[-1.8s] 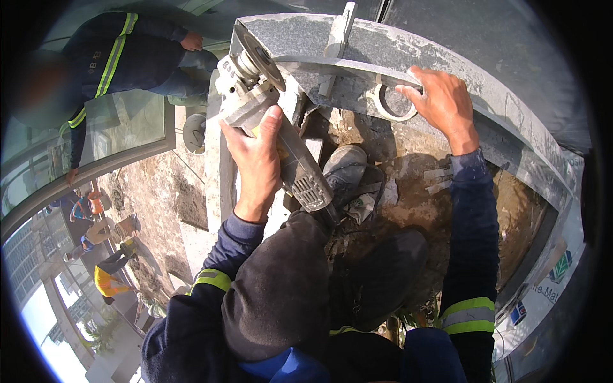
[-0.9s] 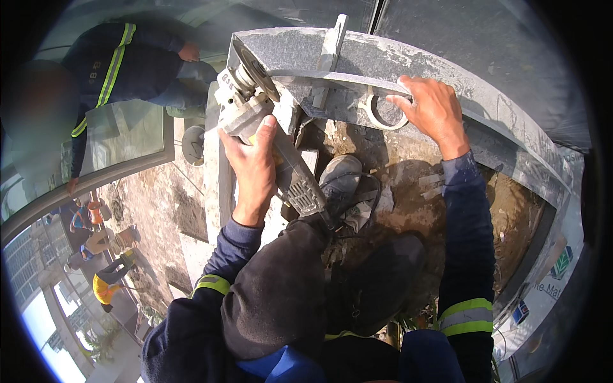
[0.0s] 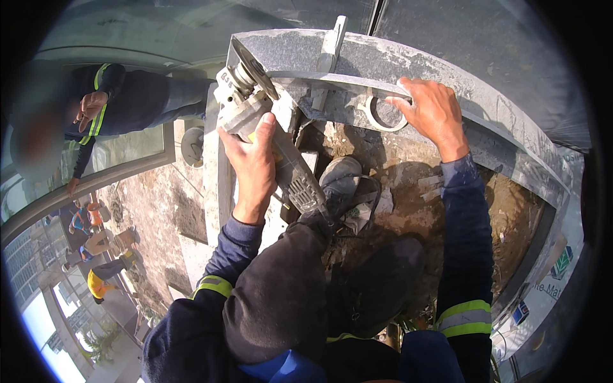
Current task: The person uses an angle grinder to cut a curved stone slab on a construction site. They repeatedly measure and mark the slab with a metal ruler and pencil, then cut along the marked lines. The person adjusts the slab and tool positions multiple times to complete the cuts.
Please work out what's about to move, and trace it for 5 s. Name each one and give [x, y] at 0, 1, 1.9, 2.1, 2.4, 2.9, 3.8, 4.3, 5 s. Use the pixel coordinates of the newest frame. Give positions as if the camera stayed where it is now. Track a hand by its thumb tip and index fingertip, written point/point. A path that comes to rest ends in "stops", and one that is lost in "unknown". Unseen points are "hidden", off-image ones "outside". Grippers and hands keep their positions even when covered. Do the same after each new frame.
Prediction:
angle grinder: [270, 136] [270, 133] [241, 134] [254, 145] [271, 135] [276, 138] stops
left hand: [266, 118]/[242, 111] [267, 117]/[243, 110] [220, 126]/[243, 108] [228, 139]/[256, 110] [244, 127]/[274, 104] [252, 127]/[283, 106] stops
right hand: [392, 99]/[404, 82] [392, 98]/[400, 78] [390, 100]/[404, 82] [393, 98]/[408, 80] [400, 99]/[412, 78] stops

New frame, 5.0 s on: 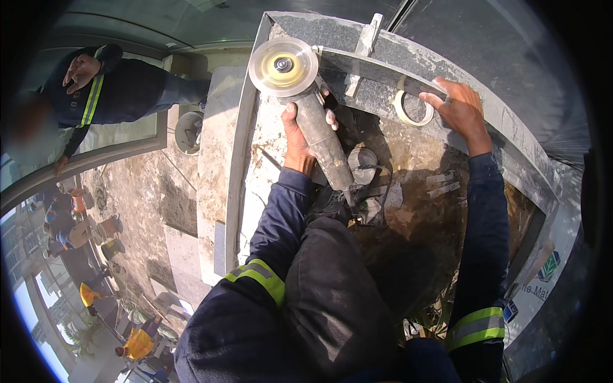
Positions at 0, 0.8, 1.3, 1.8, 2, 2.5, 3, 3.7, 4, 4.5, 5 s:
angle grinder: [308, 117] [302, 116] [309, 112] [309, 111] [308, 110] [310, 109] [294, 113] [306, 113] [308, 112] [269, 114] [340, 98]
left hand: [285, 104]/[313, 84] [277, 102]/[306, 83] [285, 98]/[313, 80] [283, 98]/[312, 80] [282, 95]/[312, 79] [283, 95]/[313, 80] [265, 94]/[295, 81] [281, 93]/[313, 86] [282, 92]/[315, 85] [233, 103]/[265, 67] [314, 76]/[347, 56]
right hand: [424, 96]/[437, 78] [424, 93]/[437, 76] [424, 94]/[437, 76] [424, 94]/[438, 76] [423, 95]/[438, 77] [423, 94]/[436, 76] [424, 94]/[437, 76] [424, 95]/[439, 78] [424, 94]/[438, 77] [422, 99]/[434, 73] [430, 103]/[450, 71]

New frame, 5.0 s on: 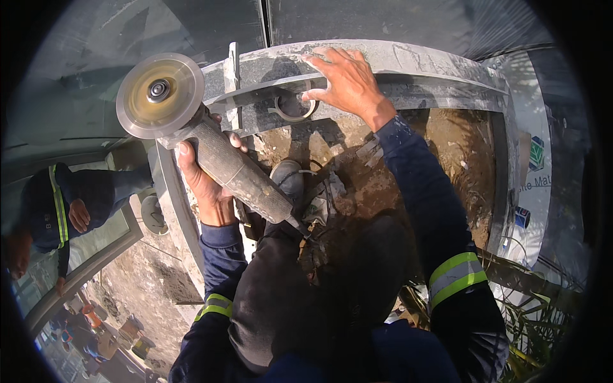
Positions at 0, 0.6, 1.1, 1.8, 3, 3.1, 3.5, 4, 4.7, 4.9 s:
angle grinder: [209, 148] [319, 109] [468, 155] [443, 144] [455, 155] stops
dark pencil: [216, 213] [216, 213] [216, 213] [216, 213] [216, 213] [216, 213] [216, 213] [226, 227] [197, 160] [199, 158]
left hand: [175, 148]/[201, 111] [302, 85]/[336, 84] [287, 92]/[280, 71] [271, 90]/[260, 82] [291, 93]/[280, 84] [288, 93]/[279, 82] [198, 158]/[202, 147] [216, 231]/[220, 219] [221, 151]/[214, 152] [216, 157]/[209, 166]
right hand: [306, 95]/[306, 56] [329, 207]/[329, 168] [450, 161]/[448, 158] [423, 146]/[421, 149] [431, 131]/[450, 133] [410, 128]/[432, 120] [366, 135]/[384, 111] [337, 157]/[344, 129] [516, 221]/[535, 201] [536, 262]/[550, 242]

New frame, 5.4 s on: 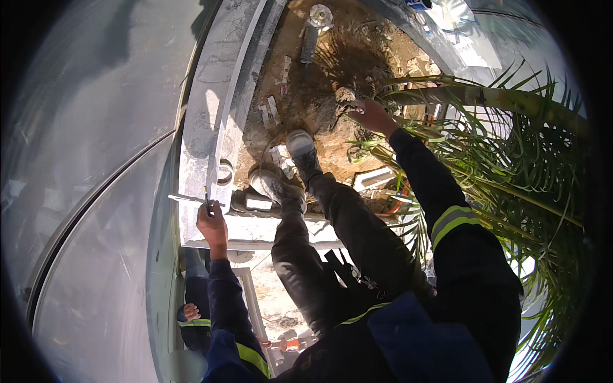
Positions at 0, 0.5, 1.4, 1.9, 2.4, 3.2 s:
angle grinder: [312, 34] [309, 47] [386, 52] [363, 59] [347, 102] [360, 211]
dark pencil: [208, 203] [217, 244] [242, 321] [242, 311] [214, 241] [160, 193]
left hand: [215, 202]/[213, 207] [240, 257]/[240, 260] [246, 315]/[248, 318] [245, 305]/[247, 308] [219, 244]/[216, 247] [166, 201]/[163, 207]
right hand: [350, 114]/[353, 104] [303, 46]/[315, 50] [344, 76]/[369, 70] [346, 97]/[362, 83] [347, 143]/[355, 126] [348, 222]/[348, 224]

